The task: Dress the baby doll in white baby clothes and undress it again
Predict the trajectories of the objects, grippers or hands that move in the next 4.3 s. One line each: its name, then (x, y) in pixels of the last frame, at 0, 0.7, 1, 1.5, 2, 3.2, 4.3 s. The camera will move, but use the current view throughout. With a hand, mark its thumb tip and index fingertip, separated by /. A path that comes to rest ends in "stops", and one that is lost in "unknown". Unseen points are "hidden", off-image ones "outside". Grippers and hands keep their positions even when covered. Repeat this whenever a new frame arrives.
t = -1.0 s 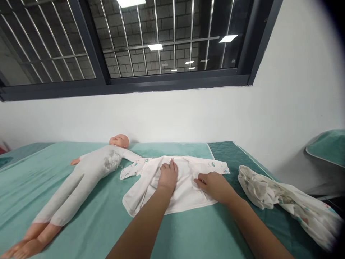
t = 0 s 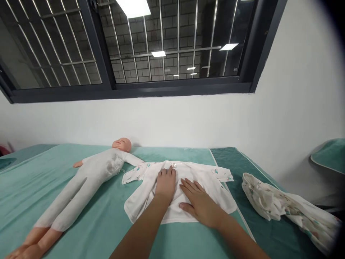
left hand: (171, 178)/(174, 170) (158, 189)/(167, 184) (132, 181)/(133, 174) (129, 182)/(129, 178) (133, 184)/(132, 174) (132, 194)/(133, 188) (131, 194)/(132, 189)
right hand: (181, 205)/(179, 186) (183, 209)/(179, 187) (184, 213)/(181, 189) (175, 225)/(181, 223) (176, 220)/(184, 229) (165, 183)/(170, 172) (155, 188)/(159, 177)

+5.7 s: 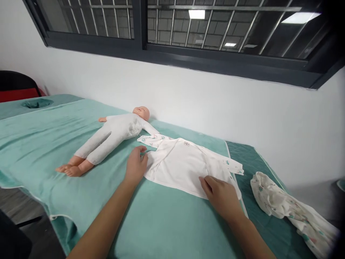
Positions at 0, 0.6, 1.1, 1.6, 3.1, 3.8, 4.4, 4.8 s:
baby doll: (116, 129) (116, 129) (115, 130) (128, 109) (191, 164) (198, 163) (195, 166) (192, 162)
white printed baby shirt: (183, 165) (184, 171) (184, 171) (184, 171) (159, 167) (169, 170) (167, 172) (165, 169)
left hand: (146, 154)/(146, 149) (138, 148)/(139, 143) (99, 131)/(98, 129) (114, 111)/(122, 116) (168, 154)/(172, 151) (155, 141)/(158, 141) (167, 145)/(169, 147) (158, 140)/(158, 140)
right hand: (200, 179)/(207, 190) (158, 135)/(162, 129) (136, 114)/(150, 115) (145, 93)/(161, 93) (165, 141)/(166, 136) (167, 141)/(171, 139) (172, 142)/(175, 143) (179, 131)/(175, 133)

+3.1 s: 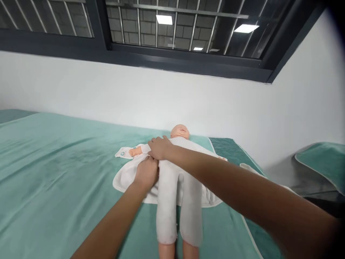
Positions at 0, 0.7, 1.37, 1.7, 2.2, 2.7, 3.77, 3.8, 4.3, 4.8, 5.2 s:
baby doll: (181, 173) (187, 171) (186, 174) (181, 173) (176, 169) stops
white printed baby shirt: (148, 180) (159, 180) (157, 184) (155, 180) (153, 176) (150, 178) (195, 184) (196, 184) (196, 184) (194, 185) (167, 158)
left hand: (155, 166)/(159, 161) (138, 154)/(141, 153) (152, 157)/(154, 159) (140, 152)/(141, 152) (151, 155)/(151, 158) (154, 151)/(155, 153) (161, 138)/(160, 140) (162, 136)/(161, 139) (164, 156)/(166, 148) (153, 155)/(150, 161) (178, 165)/(180, 167)
right hand: (149, 153)/(150, 146) (151, 152)/(155, 149) (157, 151)/(160, 152) (162, 140)/(159, 142) (206, 158)/(203, 156) (200, 154)/(194, 148) (189, 157)/(188, 146) (188, 157)/(188, 146) (188, 159)/(186, 147) stops

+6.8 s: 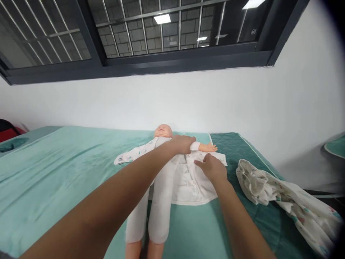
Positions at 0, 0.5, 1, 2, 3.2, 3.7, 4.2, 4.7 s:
white printed baby shirt: (186, 176) (187, 172) (187, 169) (167, 162) (156, 166) (155, 166) (159, 166) (158, 166)
left hand: (189, 152)/(192, 147) (188, 153)/(191, 147) (185, 156)/(188, 153) (180, 138)/(177, 140) (140, 162)/(143, 159) (135, 192)/(139, 181) (136, 200)/(140, 181) (128, 199)/(129, 199)
right hand: (198, 160)/(205, 162) (214, 152)/(215, 155) (224, 142)/(217, 150) (175, 174)/(171, 153) (164, 177)/(160, 161) (164, 185)/(165, 163) (180, 198)/(178, 182) (187, 202)/(179, 186)

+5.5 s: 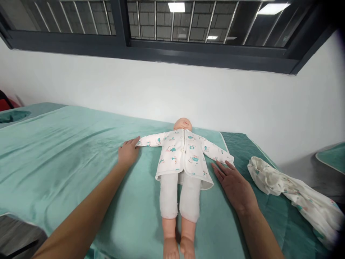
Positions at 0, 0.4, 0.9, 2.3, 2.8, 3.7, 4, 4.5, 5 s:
baby doll: (182, 165) (182, 165) (182, 165) (191, 154) stops
white printed baby shirt: (183, 153) (183, 152) (182, 151) (192, 144) (192, 145) (193, 143) (193, 144) stops
left hand: (138, 145)/(140, 137) (130, 146)/(134, 137) (131, 149)/(136, 142) (179, 134)/(183, 137) (174, 136)/(176, 139) (178, 160)/(178, 156) (171, 153)/(170, 154) (155, 147)/(153, 151) (159, 148)/(158, 149)
right hand: (227, 168)/(226, 161) (230, 162)/(230, 158) (220, 160)/(224, 152) (210, 142)/(204, 140) (217, 142)/(212, 142) (211, 170)/(217, 157) (218, 175)/(220, 160) (212, 167)/(210, 164) (233, 166)/(232, 165)

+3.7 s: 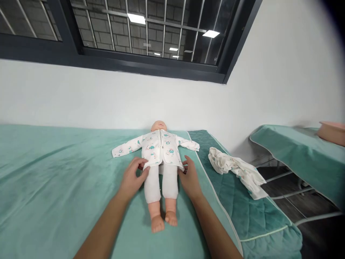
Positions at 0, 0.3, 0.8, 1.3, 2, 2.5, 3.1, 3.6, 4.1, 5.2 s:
white printed baby shirt: (161, 148) (162, 149) (164, 149) (163, 149) (162, 150) (161, 150) (159, 151) (159, 152) (158, 152) (208, 215)
white printed baby pants: (238, 168) (238, 168) (238, 168) (238, 168) (238, 168) (238, 168) (238, 168) (231, 168) hidden hidden
left hand: (148, 167)/(149, 163) (141, 162)/(141, 163) (123, 159)/(122, 164) (129, 159)/(127, 160) (129, 158)/(128, 161) (129, 158)/(128, 161) (127, 160)/(126, 162) (126, 160)/(125, 163) (126, 162)/(125, 165) unknown
right hand: (180, 168)/(184, 155) (186, 171)/(186, 158) (180, 166)/(178, 163) (195, 160)/(194, 160) (195, 162)/(195, 161) (191, 161)/(191, 157) (186, 173)/(186, 168) (231, 171)/(229, 167) unknown

